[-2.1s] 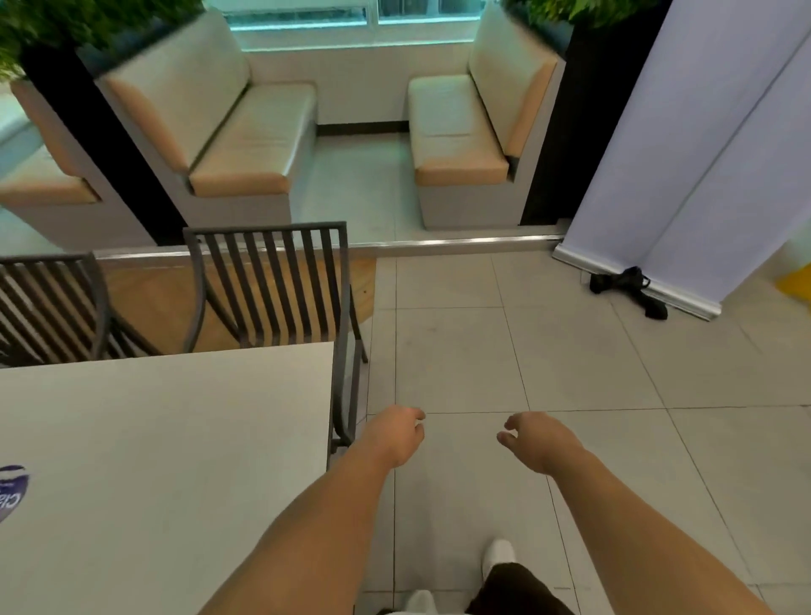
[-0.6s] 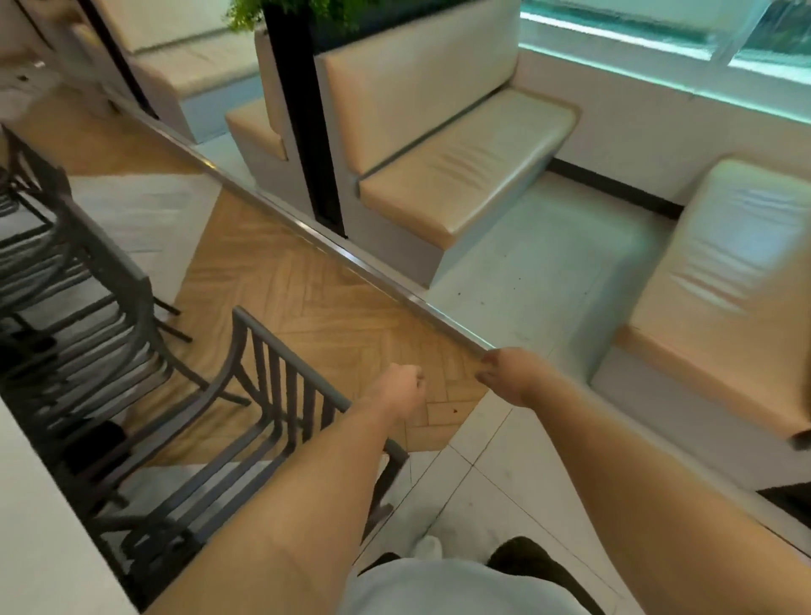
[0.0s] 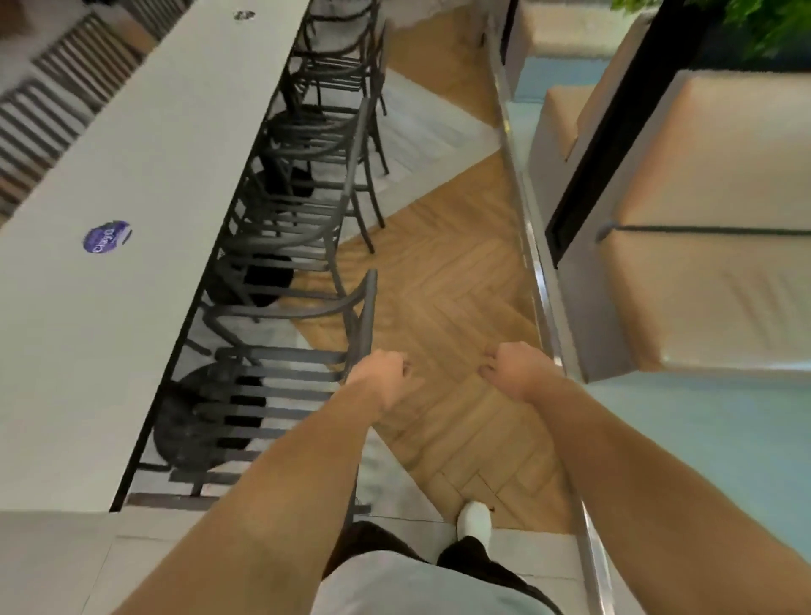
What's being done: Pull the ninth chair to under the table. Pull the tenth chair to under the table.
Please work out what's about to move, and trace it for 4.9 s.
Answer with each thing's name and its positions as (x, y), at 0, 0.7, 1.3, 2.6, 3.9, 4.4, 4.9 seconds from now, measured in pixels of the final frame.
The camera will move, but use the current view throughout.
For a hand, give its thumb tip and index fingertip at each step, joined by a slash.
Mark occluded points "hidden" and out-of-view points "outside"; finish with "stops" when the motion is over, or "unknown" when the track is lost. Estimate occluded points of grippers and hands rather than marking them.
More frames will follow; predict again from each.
dark gray slatted armchair: (279, 393) (279, 393) (295, 394) (300, 395) (276, 378) (264, 371) (264, 369)
left hand: (407, 367)/(407, 372) (328, 372)/(332, 369) (349, 389)/(347, 405) (347, 439)/(340, 431) (293, 397)/(290, 392) (294, 313)/(279, 332) (287, 219)/(289, 231)
right hand: (481, 365)/(483, 356) (361, 322)/(359, 313) (349, 335)/(341, 327) (368, 328)/(365, 327) (317, 300)/(316, 302) (301, 268)/(302, 268) (315, 176)/(318, 182)

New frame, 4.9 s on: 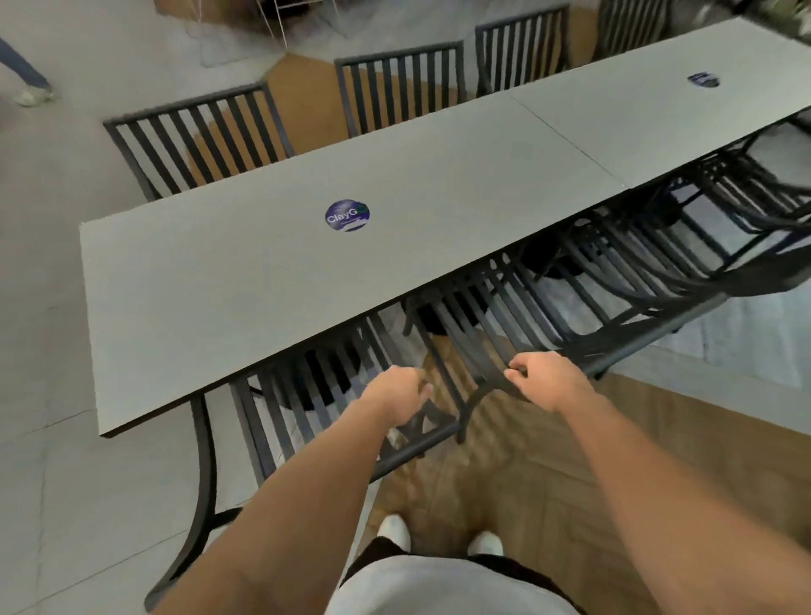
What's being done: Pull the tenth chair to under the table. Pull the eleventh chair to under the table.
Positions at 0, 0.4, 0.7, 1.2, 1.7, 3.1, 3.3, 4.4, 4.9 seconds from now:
dark gray slatted armchair: (532, 323) (532, 323) (532, 323) (531, 326) (526, 330) (530, 314) (529, 313) (530, 299) (530, 299)
left hand: (428, 382)/(424, 384) (488, 344)/(484, 347) (535, 343)/(526, 349) (574, 347)/(558, 353) (569, 380)/(562, 382) (556, 353)/(553, 353) (554, 353)/(552, 353) (775, 251)/(752, 259) outside
right hand: (506, 369)/(510, 370) (567, 344)/(569, 342) (611, 323)/(610, 323) (644, 325)/(639, 318) (660, 333)/(646, 334) (647, 302)/(638, 305) (649, 301)/(637, 305) outside outside

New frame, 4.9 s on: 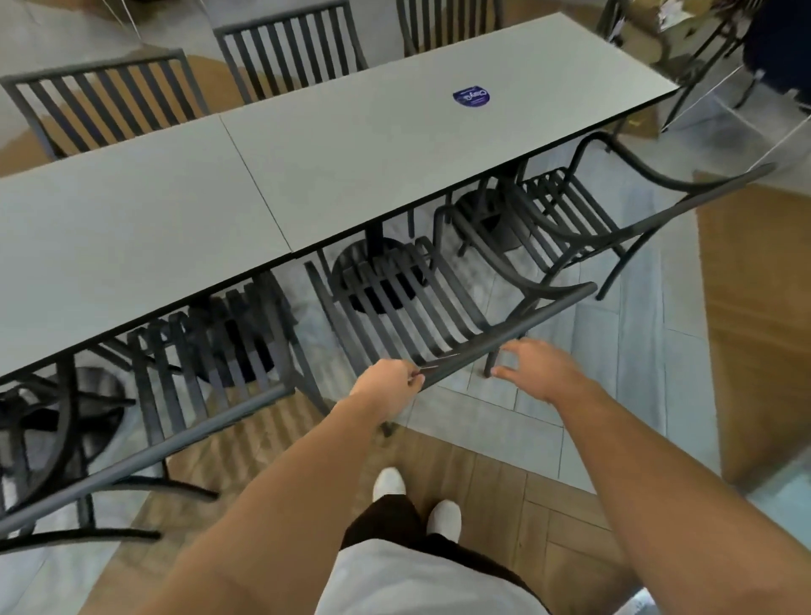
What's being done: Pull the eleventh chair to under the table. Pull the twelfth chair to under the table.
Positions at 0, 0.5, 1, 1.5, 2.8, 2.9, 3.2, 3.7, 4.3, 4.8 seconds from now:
dark gray slatted armchair: (424, 314) (423, 319) (423, 322) (434, 310) (426, 294) (426, 290) (412, 290) stops
dark gray slatted armchair: (596, 213) (596, 213) (596, 213) (596, 213) (596, 213) (596, 213) (596, 213) (596, 213) (574, 220) (570, 224)
left hand: (419, 372)/(417, 372) (438, 335)/(430, 343) (466, 362)/(448, 362) (471, 351)/(467, 353) (484, 291)/(445, 301) (484, 276)/(452, 286) (519, 241)/(509, 251) (640, 207)/(626, 211) (687, 203)/(662, 203) (669, 222)/(651, 221)
right hand: (490, 368)/(498, 346) (505, 336)/(512, 305) (530, 327)/(530, 322) (551, 309)/(549, 307) (519, 279)/(523, 270) (526, 270)/(524, 257) (577, 226)/(578, 224) (699, 207)/(692, 197) (728, 193)/(715, 176) (721, 199)/(709, 194)

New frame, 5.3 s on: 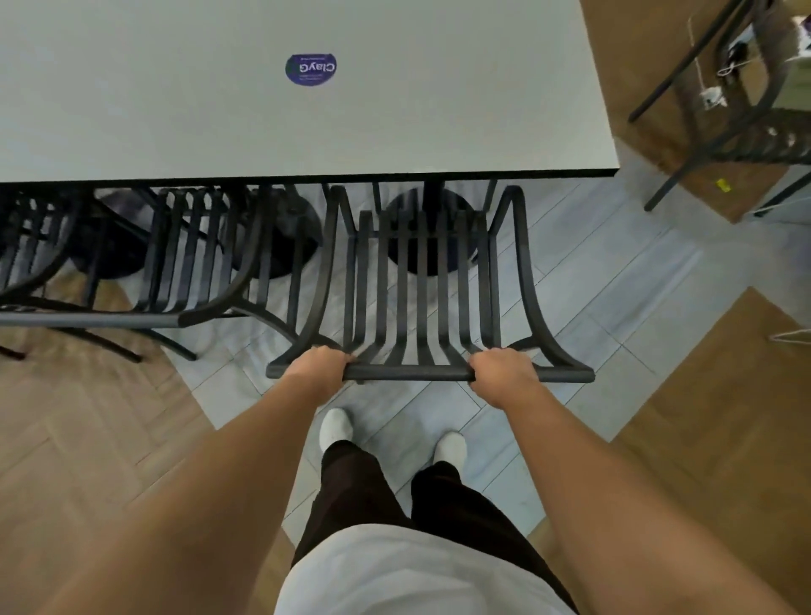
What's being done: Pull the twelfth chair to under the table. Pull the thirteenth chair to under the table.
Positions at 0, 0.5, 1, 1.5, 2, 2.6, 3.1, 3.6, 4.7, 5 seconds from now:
dark gray slatted armchair: (424, 292) (435, 284) (434, 256) (455, 144) stops
left hand: (336, 369)/(355, 363) (357, 356)/(378, 346) (359, 311)/(377, 309) (454, 269)/(427, 260) (625, 169)/(603, 178) (700, 68)/(676, 87) outside outside outside outside
right hand: (478, 375)/(478, 371) (490, 366)/(494, 360) (483, 316)/(485, 312) (511, 265)/(530, 264) (679, 185)/(677, 186) (759, 72)/(752, 79) outside outside outside outside

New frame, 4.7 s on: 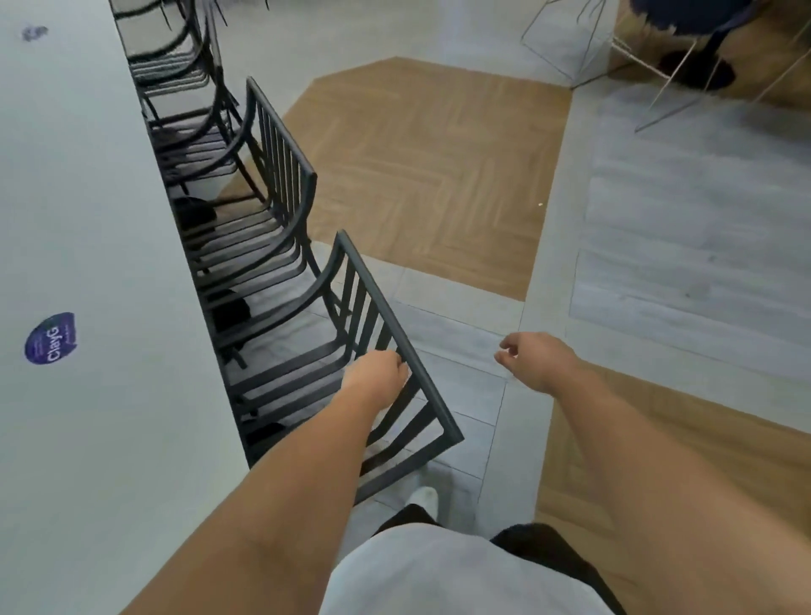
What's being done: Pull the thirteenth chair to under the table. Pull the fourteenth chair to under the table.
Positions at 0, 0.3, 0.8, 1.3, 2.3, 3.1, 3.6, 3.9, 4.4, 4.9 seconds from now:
dark gray slatted armchair: (329, 374) (329, 374) (329, 374) (329, 374) (336, 383) (326, 377) (318, 396) (320, 399) (311, 417) (311, 417)
left hand: (402, 360)/(393, 374) (398, 350)/(393, 365) (405, 369)/(412, 384) (370, 360)/(374, 375) (421, 371)/(410, 380) (410, 363)/(399, 365) (393, 384)/(381, 386) (380, 332)/(361, 374) (306, 262)/(308, 278) (290, 171)/(294, 188)
right hand: (499, 350)/(504, 346) (485, 306)/(486, 301) (455, 272)/(446, 268) (377, 277)/(374, 273) (377, 286)/(369, 288) (356, 263)/(357, 267) (339, 283)/(340, 287) (360, 287)/(344, 287) (294, 200)/(296, 203) (286, 130)/(288, 135)

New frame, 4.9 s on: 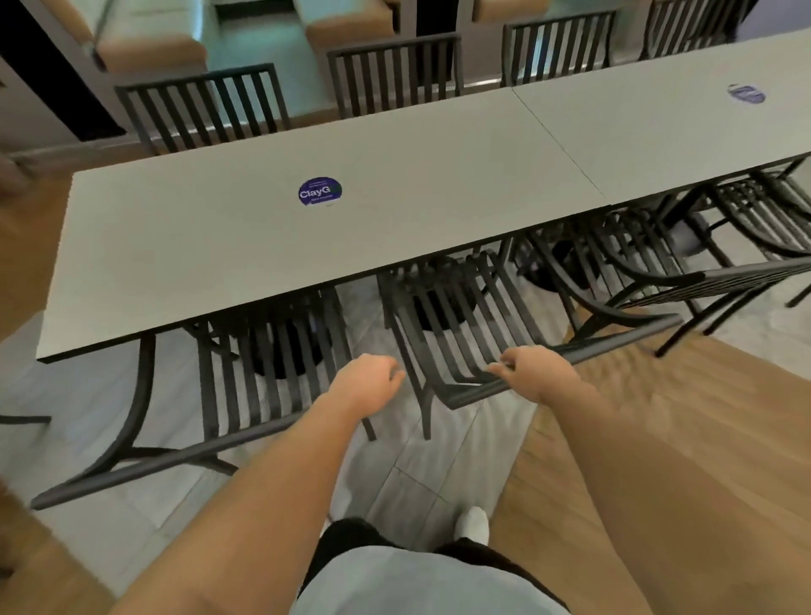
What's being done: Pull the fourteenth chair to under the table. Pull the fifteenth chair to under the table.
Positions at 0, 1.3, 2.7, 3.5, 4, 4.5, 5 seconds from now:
dark gray slatted armchair: (482, 332) (492, 329) (495, 317) (501, 306) stops
dark gray slatted armchair: (646, 260) (646, 260) (646, 260) (646, 260) (644, 266) (630, 282) (626, 282)
left hand: (402, 368)/(394, 373) (504, 386)/(494, 381) (527, 352)/(497, 346) (673, 259)/(654, 261) (778, 257)/(747, 257) (743, 276)/(730, 273) (766, 288)/(749, 282)
right hand: (491, 363)/(505, 367) (598, 354)/(596, 351) (590, 328)/(586, 323) (729, 258)/(727, 265) outside outside outside

